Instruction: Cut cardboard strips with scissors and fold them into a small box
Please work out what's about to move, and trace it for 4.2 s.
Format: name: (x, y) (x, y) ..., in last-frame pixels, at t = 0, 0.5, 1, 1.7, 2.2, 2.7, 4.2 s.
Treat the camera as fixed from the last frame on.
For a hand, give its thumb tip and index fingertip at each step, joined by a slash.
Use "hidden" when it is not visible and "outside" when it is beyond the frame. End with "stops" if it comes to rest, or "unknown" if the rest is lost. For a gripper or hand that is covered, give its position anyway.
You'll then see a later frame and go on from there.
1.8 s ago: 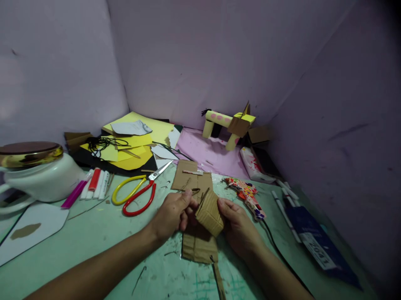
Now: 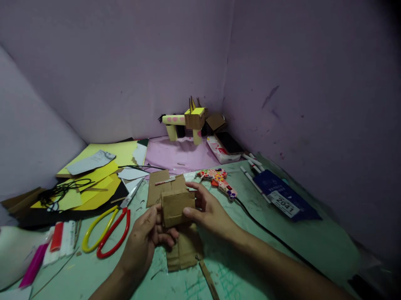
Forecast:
printed cardboard strip: (177, 208) (174, 222) (169, 227) (127, 226) (117, 228) (117, 245) (141, 229)
thin cardboard slivers: (160, 203) (160, 203) (160, 203) (160, 203) (160, 203) (157, 202) outside
left hand: (165, 208)/(171, 207) (166, 220)/(168, 204) (160, 221)/(160, 200) (126, 194)/(126, 198) (121, 197)/(118, 198) (119, 198)/(120, 204) (140, 181)/(138, 186)
right hand: (183, 212)/(184, 186) (187, 229)/(181, 233) (186, 235)/(179, 240) (199, 202)/(188, 197) unknown

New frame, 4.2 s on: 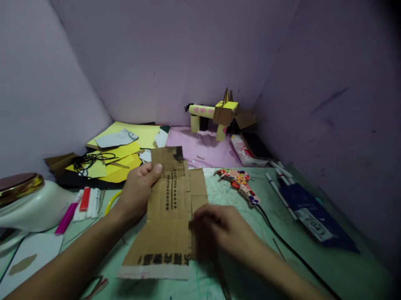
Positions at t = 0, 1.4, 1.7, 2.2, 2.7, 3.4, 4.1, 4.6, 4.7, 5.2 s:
printed cardboard strip: (167, 212) (200, 224) (200, 221) (200, 217) (198, 214) (197, 209) (195, 213) (190, 206) stops
notched cardboard piece with shipping label: (198, 200) (182, 173) (182, 170) (179, 163) hidden hidden (198, 259) (178, 213) stops
left hand: (169, 165)/(166, 170) (195, 193)/(198, 187) (193, 193)/(196, 183) (188, 183)/(189, 167) (184, 167)/(186, 171) (182, 163)/(184, 165) (191, 166)/(189, 168) (181, 158)/(179, 163) (182, 159)/(179, 160) (184, 162)/(181, 156)
right hand: (204, 220)/(193, 223) (200, 187)/(203, 183) (202, 182)/(199, 176) (200, 179)/(197, 178) (200, 181)/(196, 180) (197, 194)/(194, 179) (195, 198)/(193, 182) (200, 223)/(190, 189) (202, 225)/(189, 195) (203, 228)/(192, 209)

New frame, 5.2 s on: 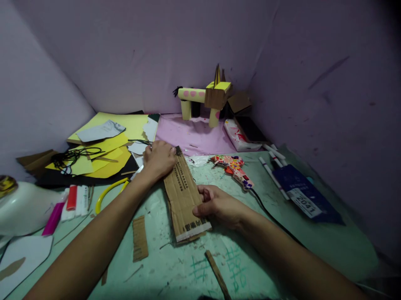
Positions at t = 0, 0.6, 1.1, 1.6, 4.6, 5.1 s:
printed cardboard strip: (185, 196) (186, 191) (192, 177) (182, 189) (196, 201) (195, 204)
notched cardboard piece with shipping label: (171, 204) (173, 202) (177, 186) (158, 159) (173, 178) (168, 181)
left hand: (176, 152)/(172, 147) (177, 147)/(178, 140) (177, 160)/(179, 157) (183, 177)/(184, 179) unknown
right hand: (195, 218)/(184, 199) (196, 215)/(182, 195) (202, 202)/(190, 185) (189, 219)/(177, 192) (197, 168)/(194, 183) (199, 171)/(194, 158)

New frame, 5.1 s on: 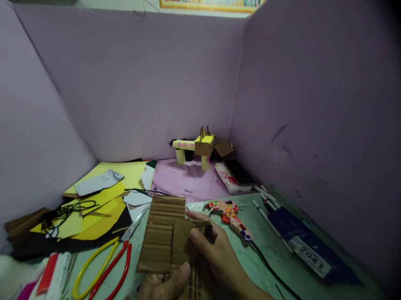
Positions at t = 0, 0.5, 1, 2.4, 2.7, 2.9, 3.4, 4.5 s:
printed cardboard strip: (191, 271) (192, 275) (196, 298) (202, 284) (209, 296) (208, 286) (214, 275) (198, 262)
notched cardboard piece with shipping label: (163, 242) (163, 245) (178, 227) (185, 225) (185, 229) (189, 225) (201, 222) (200, 211)
red and yellow scissors: (115, 252) (115, 252) (115, 252) (115, 252) (115, 252) (123, 246) (124, 245) hidden
right hand: (192, 231)/(188, 212) (187, 239)/(182, 235) (191, 229)/(190, 219) (198, 216)/(195, 214) (198, 222)/(197, 212) (203, 219)/(201, 211) (213, 215)/(211, 206) (217, 208)/(218, 197)

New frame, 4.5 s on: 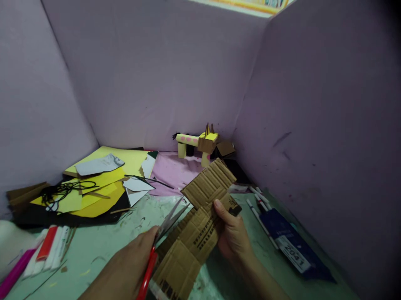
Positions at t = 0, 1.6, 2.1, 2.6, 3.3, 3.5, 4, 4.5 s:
notched cardboard piece with shipping label: (199, 202) hidden (148, 282) (138, 287) (138, 283) (141, 285) (150, 276) (167, 245)
red and yellow scissors: hidden (119, 228) (131, 243) (127, 242) (133, 226) (136, 229) (131, 219) (121, 221)

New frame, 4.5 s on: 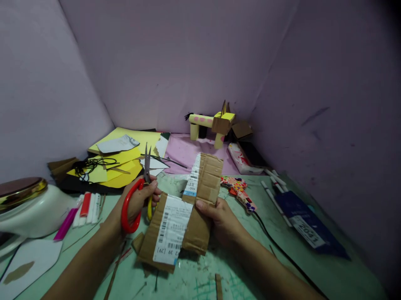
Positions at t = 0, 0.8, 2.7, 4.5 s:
printed cardboard strip: hidden hidden (201, 204) (209, 222)
notched cardboard piece with shipping label: (185, 212) (224, 173) (201, 208) (212, 174)
red and yellow scissors: (142, 192) (150, 198) (154, 215) hidden
left hand: (162, 182)/(155, 179) (166, 193)/(161, 179) (181, 202)/(174, 200) unknown
right hand: (196, 204)/(190, 196) (238, 171)/(236, 166) (206, 192)/(198, 224) (230, 178)/(225, 170)

